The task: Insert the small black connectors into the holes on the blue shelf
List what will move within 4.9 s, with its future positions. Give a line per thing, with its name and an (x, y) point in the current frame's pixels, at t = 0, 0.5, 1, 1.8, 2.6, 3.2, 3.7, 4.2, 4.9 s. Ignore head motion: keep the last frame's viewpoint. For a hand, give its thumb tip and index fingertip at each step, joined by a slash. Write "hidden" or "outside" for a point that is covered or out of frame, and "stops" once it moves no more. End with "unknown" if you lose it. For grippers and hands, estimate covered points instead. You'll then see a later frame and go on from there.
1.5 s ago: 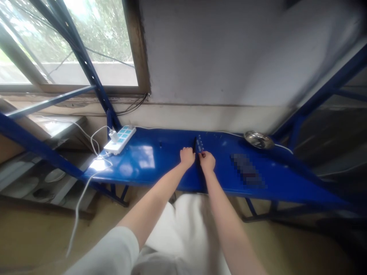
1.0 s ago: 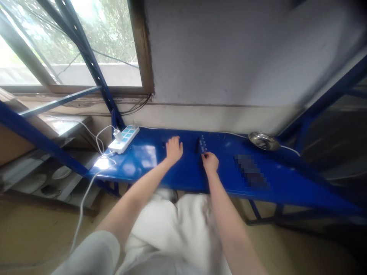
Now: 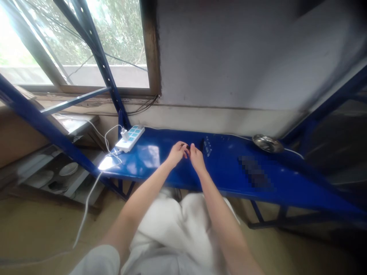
small black connector: (187, 147) (179, 147) (196, 148) (192, 156) (187, 145) (180, 144) (180, 145) (164, 146) (165, 144)
small clear tube: hidden (184, 151) (203, 149) (197, 158) (194, 149) (188, 147) (183, 147) hidden hidden
left hand: (186, 145)/(187, 146) (182, 148)/(181, 147) (198, 149)/(195, 148) (193, 158)/(192, 153) (188, 145)/(188, 143) (183, 145)/(182, 144) (183, 148)/(181, 149) (165, 148)/(164, 149) (167, 145)/(164, 142)
right hand: (192, 144)/(189, 155) (186, 151)/(184, 152) (203, 150)/(203, 150) (198, 159)/(198, 158) (195, 153)/(195, 155) (191, 149)/(191, 151) (185, 149)/(184, 149) (189, 153)/(187, 150) (202, 151)/(200, 150)

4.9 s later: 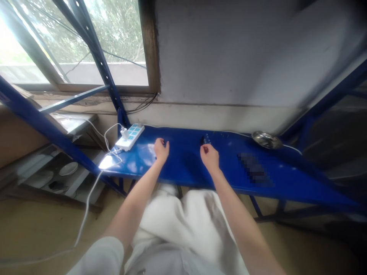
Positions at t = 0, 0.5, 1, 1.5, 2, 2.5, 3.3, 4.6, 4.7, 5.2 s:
small black connector: (165, 142) (181, 145) (197, 147) (197, 146) (198, 148) (202, 149) (168, 139) stops
left hand: (167, 142)/(164, 140) (196, 155)/(204, 145) (197, 148)/(198, 147) (198, 147)/(198, 145) (199, 149)/(200, 147) (202, 150)/(202, 150) (169, 140)/(169, 139) stops
right hand: (202, 148)/(200, 148) (211, 155)/(212, 153) (208, 152)/(209, 153) (204, 152)/(205, 153) stops

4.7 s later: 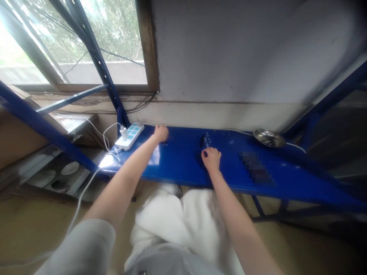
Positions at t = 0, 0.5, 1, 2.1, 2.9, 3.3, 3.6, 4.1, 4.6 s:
small black connector: hidden hidden (203, 141) (189, 141) (179, 138) (176, 140) (179, 140) (183, 137) (171, 138)
small clear tube: hidden hidden hidden (207, 144) (190, 141) (188, 140) (188, 140) (186, 138) (171, 142)
left hand: (166, 139)/(166, 138) (166, 140)/(167, 137) (197, 147)/(202, 139) (190, 142)/(190, 140) (179, 139)/(179, 138) (178, 139)/(177, 138) (180, 141)/(178, 139) (185, 138)/(184, 136) (171, 138)/(172, 138)
right hand: (204, 152)/(203, 153) (204, 151)/(203, 153) (206, 152)/(206, 149) (202, 150)/(204, 147) (194, 144)/(194, 144) (194, 142)/(192, 137) (192, 142)/(190, 137) (191, 140)/(190, 134) (200, 149)/(198, 146)

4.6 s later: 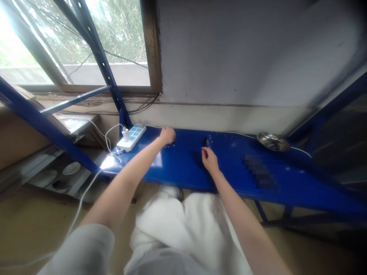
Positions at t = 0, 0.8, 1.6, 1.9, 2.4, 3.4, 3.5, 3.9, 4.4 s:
small black connector: hidden hidden hidden (206, 142) (206, 143) (195, 140) (193, 140) (192, 139) (196, 142)
small clear tube: hidden hidden hidden (211, 144) (211, 144) (201, 145) (200, 144) stops
left hand: (173, 140)/(174, 140) (171, 141)/(172, 141) (179, 142)/(181, 135) (198, 147)/(205, 139) (204, 148)/(206, 144) (195, 140)/(196, 140) (194, 140)/(194, 139) (193, 140)/(194, 139) (196, 144)/(197, 144)
right hand: (203, 152)/(201, 148) (204, 152)/(202, 150) (206, 152)/(204, 150) (211, 152)/(211, 149) (205, 153)/(207, 148) (202, 151)/(199, 147) (202, 152)/(199, 147) (201, 152)/(197, 147) (199, 153)/(195, 147)

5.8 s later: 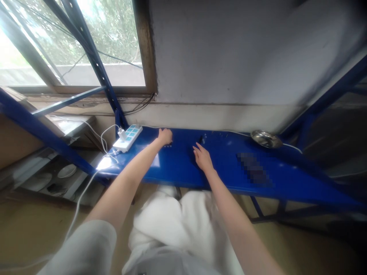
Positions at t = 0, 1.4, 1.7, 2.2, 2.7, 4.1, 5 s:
small black connector: hidden (202, 140) (199, 139) (190, 139) (186, 136) (186, 135) (177, 137)
small clear tube: hidden (205, 138) (205, 138) (205, 138) (203, 141) (193, 138) (177, 141)
left hand: (172, 141)/(171, 141) (198, 145)/(202, 138) (197, 141)/(197, 142) (190, 140)/(192, 139) (186, 136)/(188, 135) (187, 135)/(186, 136) (177, 137)/(179, 137)
right hand: (195, 151)/(192, 147) (203, 150)/(199, 150) (203, 150)/(201, 148) (200, 147)/(202, 143) (200, 145)/(200, 144) (196, 135)/(196, 135) (210, 144)/(208, 144)

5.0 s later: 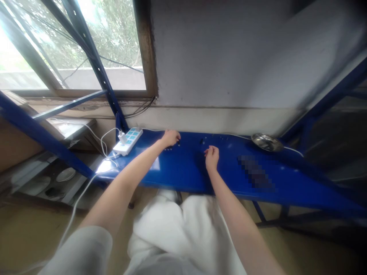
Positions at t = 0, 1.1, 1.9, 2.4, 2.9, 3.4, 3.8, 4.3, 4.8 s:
small black connector: (201, 141) (201, 141) (201, 141) (201, 141) (201, 141) (200, 140) (192, 133) (182, 133) (183, 140)
small clear tube: (204, 141) (204, 141) (204, 141) (204, 141) (204, 141) (204, 141) (204, 141) (199, 137) (194, 142)
left hand: (177, 140)/(180, 140) (172, 143)/(175, 144) (173, 145)/(177, 144) (190, 145)/(192, 136) (202, 146)/(203, 135) (197, 142)/(198, 142) (193, 135)/(192, 134) (184, 135)/(183, 134) (183, 140)/(183, 139)
right hand: (211, 147)/(209, 147) (207, 151)/(206, 149) (208, 151)/(207, 149) (209, 152)/(207, 150) (209, 151)/(208, 149) (208, 151)/(207, 147) (199, 147)/(199, 144) (197, 142)/(196, 142) (201, 142)/(201, 143)

